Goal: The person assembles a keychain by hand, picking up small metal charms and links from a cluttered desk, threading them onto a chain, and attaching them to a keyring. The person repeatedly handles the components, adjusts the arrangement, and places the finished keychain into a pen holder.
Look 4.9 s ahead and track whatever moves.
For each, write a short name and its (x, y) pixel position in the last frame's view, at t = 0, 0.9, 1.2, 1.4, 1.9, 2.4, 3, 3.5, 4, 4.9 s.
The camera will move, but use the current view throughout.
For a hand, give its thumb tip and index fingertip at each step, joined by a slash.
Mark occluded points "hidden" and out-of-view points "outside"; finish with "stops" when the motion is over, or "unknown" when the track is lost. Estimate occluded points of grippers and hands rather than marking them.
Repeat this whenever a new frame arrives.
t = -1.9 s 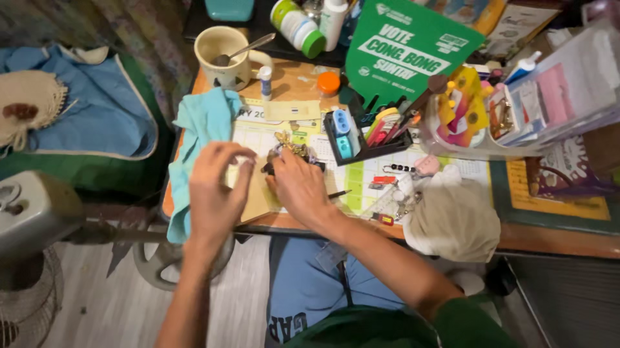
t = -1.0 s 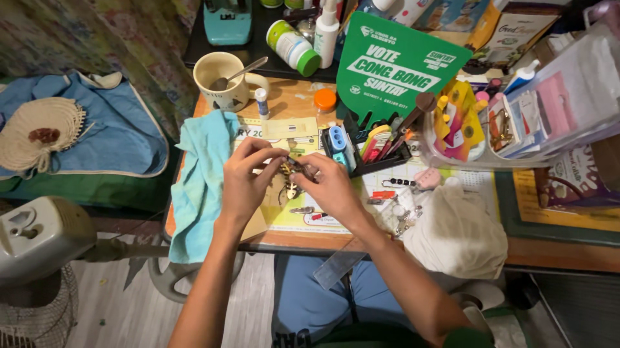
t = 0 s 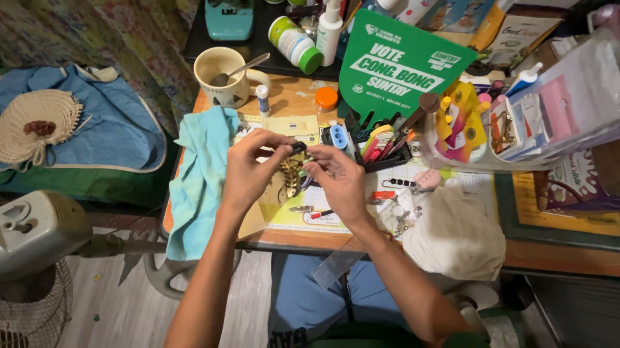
small dark hair clip: (297, 148) (324, 129) (327, 142) (328, 146) (328, 148) hidden hidden hidden hidden hidden
small black clip: (315, 181) (315, 181) (315, 181) (315, 181) (315, 181) (315, 181) (315, 181) (315, 181) (315, 181) (321, 157)
left hand: (288, 147)/(289, 141) (314, 126)/(319, 118) (323, 137)/(330, 130) (324, 141)/(331, 132) (319, 145)/(324, 137) (319, 154)/(333, 144) (327, 163)/(328, 155) (318, 150)/(321, 147) (309, 143)/(311, 141) (323, 165)/(320, 150)
right hand: (309, 164)/(310, 149) (320, 163)/(324, 151) (328, 159)/(337, 143) (328, 162)/(336, 142) (339, 177)/(342, 157) (345, 176)/(350, 155) (349, 178)/(351, 157) (348, 173)/(350, 152) (345, 170)/(346, 156) (345, 171)/(348, 157)

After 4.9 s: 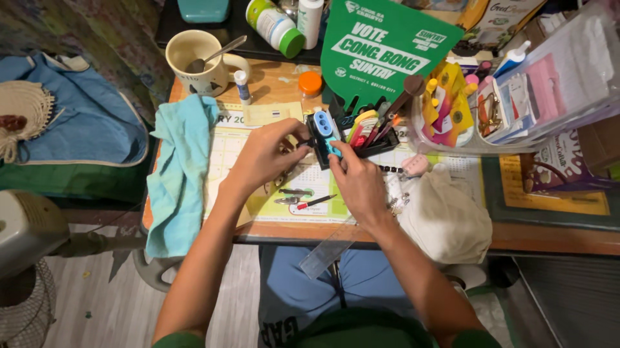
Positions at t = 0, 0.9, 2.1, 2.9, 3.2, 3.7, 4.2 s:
small black clip: (306, 144) (321, 143) (318, 136) (323, 143) (321, 140) (321, 140) (322, 145)
left hand: (308, 152)/(304, 137) (309, 149)/(329, 129) (317, 145)/(313, 132) (317, 145)/(309, 134) (317, 148)/(319, 135) (318, 146)/(321, 135) (317, 137)/(323, 131)

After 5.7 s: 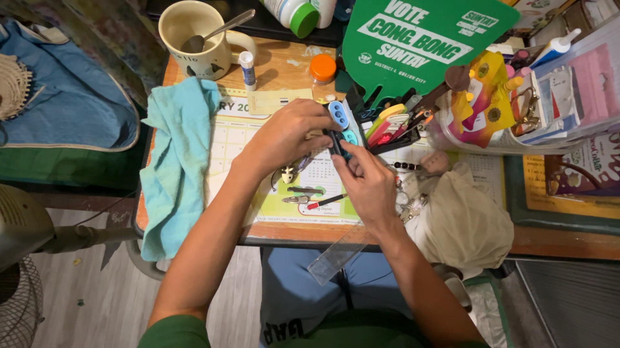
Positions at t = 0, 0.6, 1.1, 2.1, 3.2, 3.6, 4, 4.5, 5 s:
small black clip: (336, 142) (335, 142) (336, 142) (314, 110) (331, 137) (332, 139) (332, 149) (330, 144) (316, 152)
left hand: (330, 144)/(336, 128) (333, 141)/(336, 129) (332, 141)/(338, 126) (314, 121)/(317, 106) (324, 154)/(324, 150) (322, 154)/(325, 149) (321, 154)/(320, 150) (320, 146)/(331, 139) (313, 163)/(314, 148)
right hand: (336, 159)/(344, 144) (338, 157)/(343, 146) (336, 156)/(342, 145) (348, 154)/(352, 144) (362, 162)/(362, 151) (361, 169)/(363, 152) (343, 172)/(342, 152) (335, 169)/(338, 149) (334, 170)/(336, 151)

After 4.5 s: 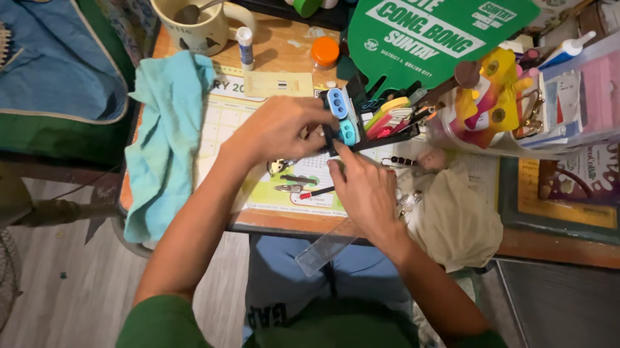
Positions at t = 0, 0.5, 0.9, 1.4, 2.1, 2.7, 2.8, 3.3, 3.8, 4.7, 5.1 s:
small black clip: (328, 136) (313, 143) (315, 136) (334, 140) stops
left hand: (317, 137)/(329, 130) (309, 155)/(311, 139) (309, 145)/(317, 130) (333, 150)/(343, 128) (333, 147)/(327, 135) (330, 141)/(327, 133) (330, 142)/(327, 133) (332, 144)/(334, 136) (331, 146)/(330, 138) stops
right hand: (332, 162)/(336, 141) (331, 163)/(334, 143) (336, 160)/(336, 143) (355, 160)/(355, 141) (352, 157)/(353, 136) (352, 158)/(350, 140) (350, 158)/(350, 139) (341, 154)/(347, 137) (342, 153)/(348, 142) (350, 149)/(345, 129) (349, 148)/(345, 128)

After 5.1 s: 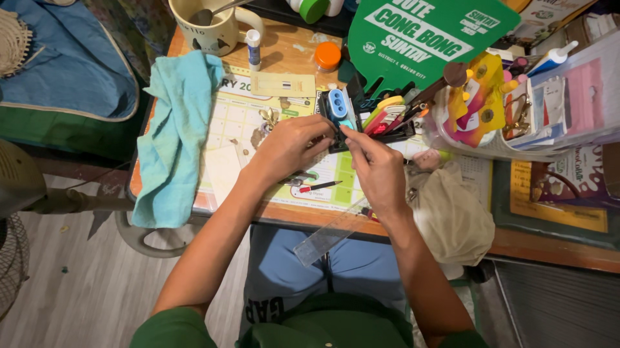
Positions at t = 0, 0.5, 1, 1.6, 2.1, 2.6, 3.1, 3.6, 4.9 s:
clear plastic ruler: (332, 233) (332, 233) (332, 233) (332, 233) (332, 233) (332, 233) (332, 233) (332, 233) (338, 218)
left hand: (329, 144)/(328, 136) (327, 144)/(328, 138) (293, 102)/(296, 94) (288, 114)/(292, 106) (302, 149)/(302, 139) (343, 153)/(339, 138) (344, 152)/(338, 138) (337, 148)/(337, 133) (343, 151)/(338, 137)
right hand: (350, 144)/(345, 125) (347, 145)/(344, 124) (347, 147)/(344, 125) (354, 157)/(356, 134) (341, 183)/(338, 174) (340, 185)/(339, 179) (343, 186)/(341, 179) (427, 170)/(428, 162) (414, 164)/(428, 151)

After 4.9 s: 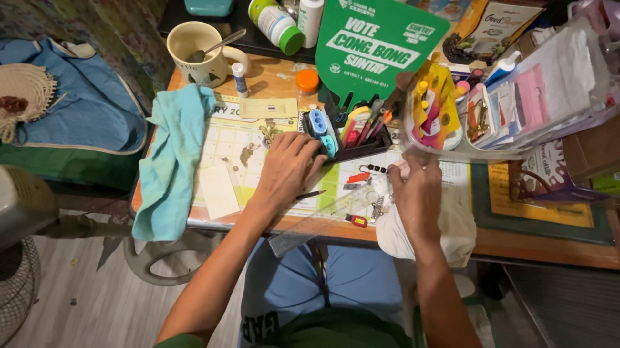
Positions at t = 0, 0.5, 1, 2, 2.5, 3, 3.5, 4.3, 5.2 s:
pink eraser-like piece: (400, 169) (398, 169) (392, 169) (402, 165) (359, 177) (345, 179) (344, 176) (343, 170) (322, 154)
clear plastic ruler: (322, 218) (321, 218) (318, 223) (339, 214) (337, 208) stops
left hand: (323, 158)/(317, 145) (323, 159)/(316, 147) (323, 157)/(315, 148) (338, 228)/(355, 217) (326, 187)/(322, 171) (325, 160)/(320, 144) (317, 142)/(312, 127) (307, 157)/(312, 144) (303, 153)/(308, 138)
right hand: (392, 167)/(404, 155) (392, 170)/(399, 159) (377, 169)/(395, 159) (388, 161)/(398, 158) (347, 176)/(350, 161) (332, 177)/(331, 144) (325, 181)/(321, 155) (337, 159)/(338, 150) (317, 160)/(323, 144)

